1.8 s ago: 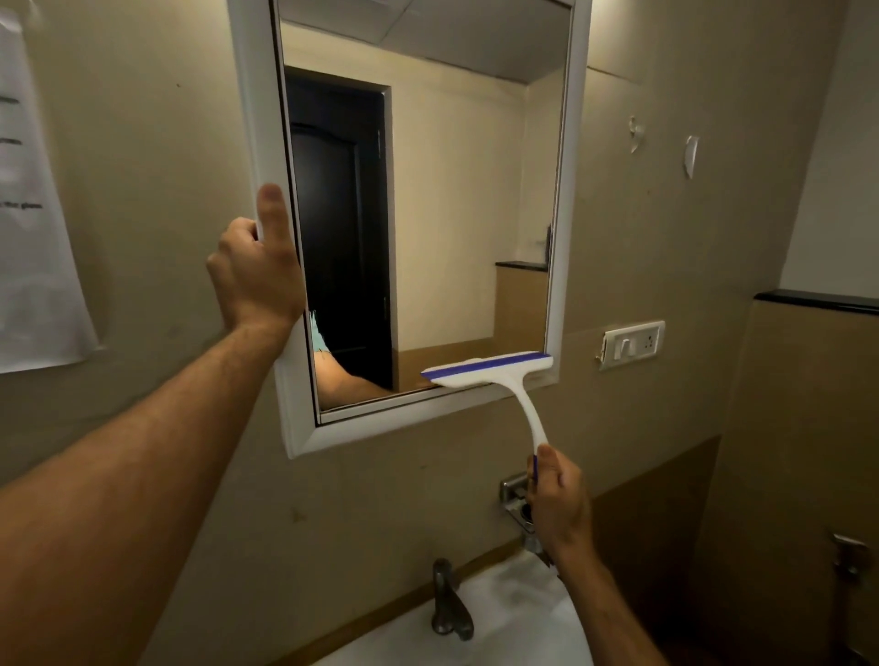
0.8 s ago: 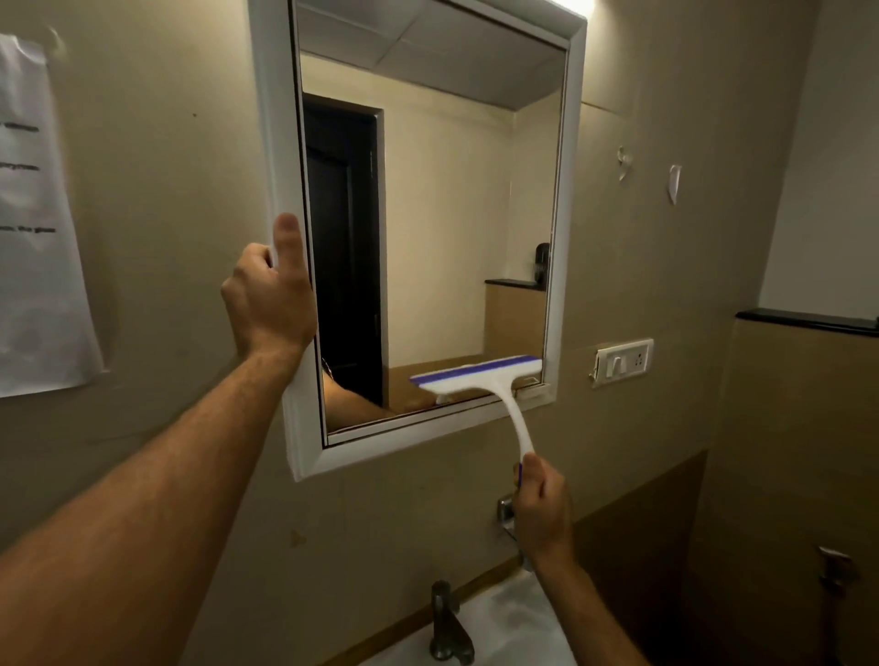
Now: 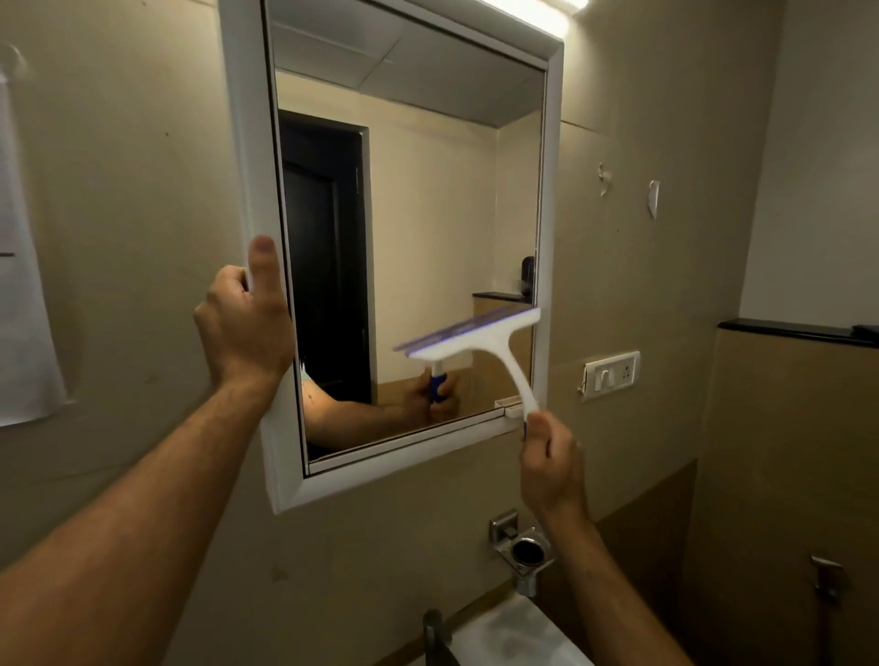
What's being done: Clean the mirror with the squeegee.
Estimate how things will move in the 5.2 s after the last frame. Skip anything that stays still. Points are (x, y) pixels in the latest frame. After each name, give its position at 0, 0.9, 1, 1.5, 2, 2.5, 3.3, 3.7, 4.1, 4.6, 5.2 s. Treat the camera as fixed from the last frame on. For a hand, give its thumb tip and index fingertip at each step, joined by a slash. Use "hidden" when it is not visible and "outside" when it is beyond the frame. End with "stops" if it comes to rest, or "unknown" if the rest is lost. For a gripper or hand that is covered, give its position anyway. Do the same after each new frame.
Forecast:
white and blue squeegee: (516, 373) (526, 136) (526, 169) (528, 146) (493, 142) (428, 120) (417, 247) (417, 402) (410, 403) (417, 435) (422, 505)
left hand: (251, 239)/(260, 298) (455, 170)/(457, 205) (452, 201)/(437, 223) (470, 180)/(463, 208) (206, 53)/(251, 123) (215, 61)/(253, 128) (212, 101)/(247, 151) (215, 242)/(246, 260) (223, 246)/(250, 249) (228, 323)/(263, 348) (226, 325)/(271, 351)
right hand: (533, 409)/(518, 435) (542, 153)/(516, 197) (539, 190)/(515, 230) (541, 169)/(515, 207) (494, 168)/(466, 194) (433, 147)/(393, 177) (423, 275)/(396, 314) (422, 446)/(397, 473) (414, 449)/(391, 475) (423, 481)/(399, 506) (428, 554)/(408, 585)

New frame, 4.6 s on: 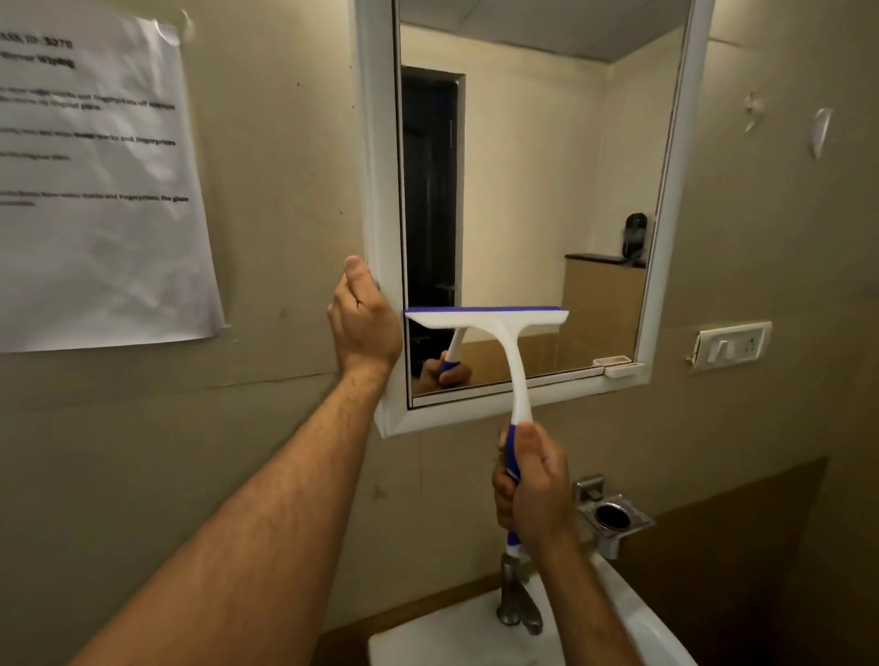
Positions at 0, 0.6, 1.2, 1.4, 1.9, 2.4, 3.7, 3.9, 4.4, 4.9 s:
white and blue squeegee: (518, 380) (518, 448) (518, 444) (524, 443) (549, 436) (577, 433) (581, 302) (594, 145) (552, 96) (523, 40)
left hand: (349, 264)/(379, 287) (347, 265)/(384, 291) (351, 265)/(379, 298) (349, 266)/(378, 292) (351, 265)/(378, 299) (350, 268)/(378, 298) (496, 306)/(492, 333) (461, 229)/(483, 233) (351, 69)/(375, 115) (350, 72)/(377, 121)
right hand: (523, 423)/(496, 445) (522, 492)/(501, 518) (520, 489)/(501, 514) (529, 486)/(513, 509) (557, 469)/(532, 496) (584, 462)/(557, 487) (589, 335)/(557, 355) (590, 203)/(561, 216) (549, 150)/(520, 170) (513, 93)/(488, 105)

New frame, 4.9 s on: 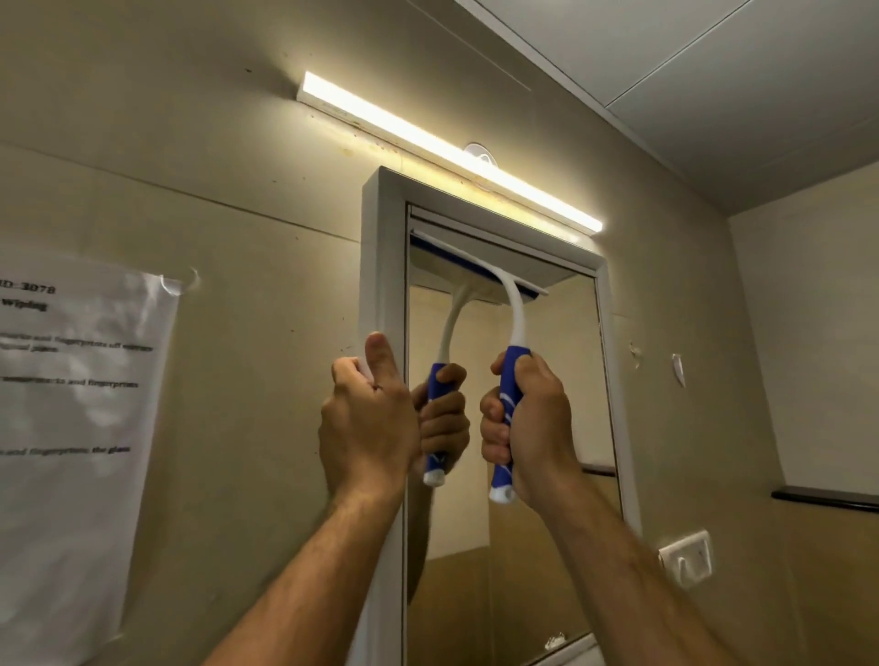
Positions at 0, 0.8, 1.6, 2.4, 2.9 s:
white and blue squeegee: (519, 323) (537, 469) (549, 458) (534, 544) (547, 568)
left hand: (370, 337)/(377, 370) (349, 341)/(367, 350) (354, 343)/(376, 362) (349, 345)/(381, 374) (349, 348)/(371, 361)
right hand: (513, 359)/(491, 365) (544, 519)/(511, 521) (557, 508)/(517, 520) (542, 609)/(511, 598) (558, 628)/(525, 639)

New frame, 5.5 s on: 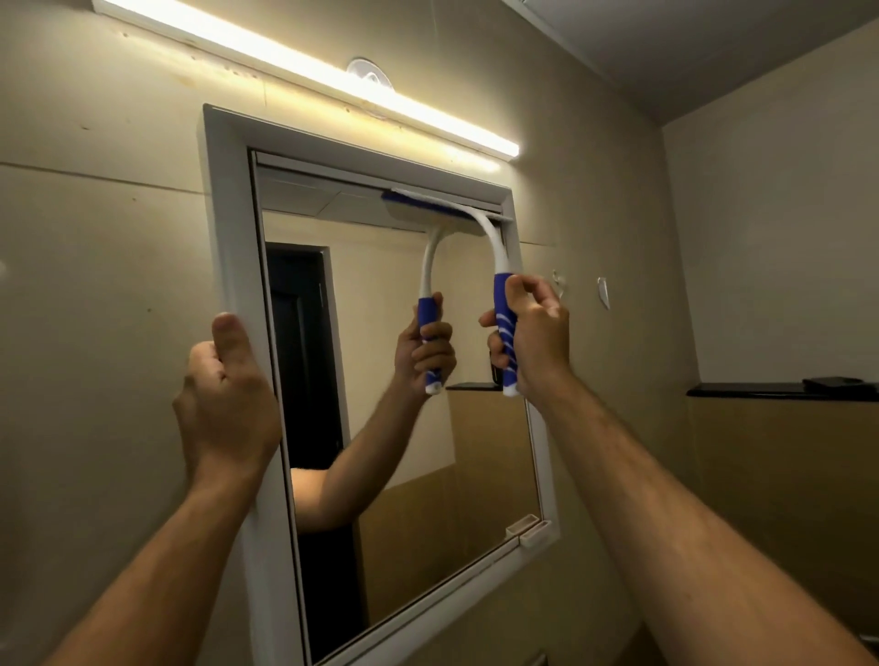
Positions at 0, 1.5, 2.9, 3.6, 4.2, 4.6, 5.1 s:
white and blue squeegee: (500, 257) (529, 468) (541, 437) (552, 570) (469, 612) outside (462, 641)
left hand: (217, 324)/(240, 359) (334, 384)/(372, 418) (221, 341)/(246, 377) (232, 551)/(277, 584) (234, 551)/(276, 600) stops
right hand: (514, 278)/(503, 281) (553, 507)/(530, 515) (567, 473)/(541, 468) (574, 610)/(545, 637) outside outside outside

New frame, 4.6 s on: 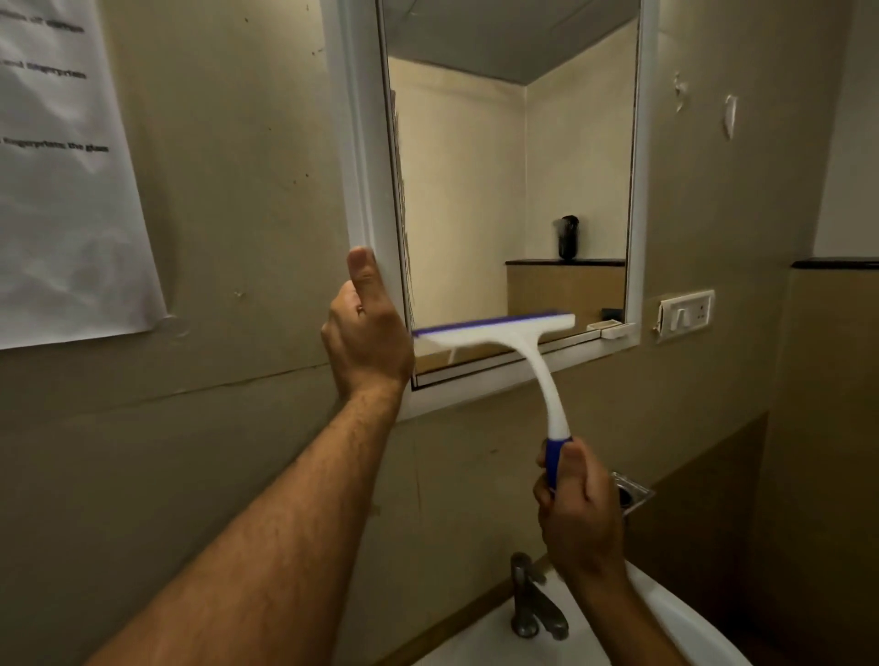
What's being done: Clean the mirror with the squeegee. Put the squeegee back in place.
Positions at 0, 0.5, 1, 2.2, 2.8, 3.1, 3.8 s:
white and blue squeegee: (551, 395) (555, 369) (543, 411) (529, 538) outside outside outside
left hand: (355, 254)/(386, 312) (354, 255)/(388, 313) (355, 257)/(387, 312) (232, 514)/(252, 493) unknown
right hand: (568, 437)/(536, 460) (567, 416)/(535, 434) (557, 467)/(535, 481) (549, 622)/(522, 641) outside outside outside

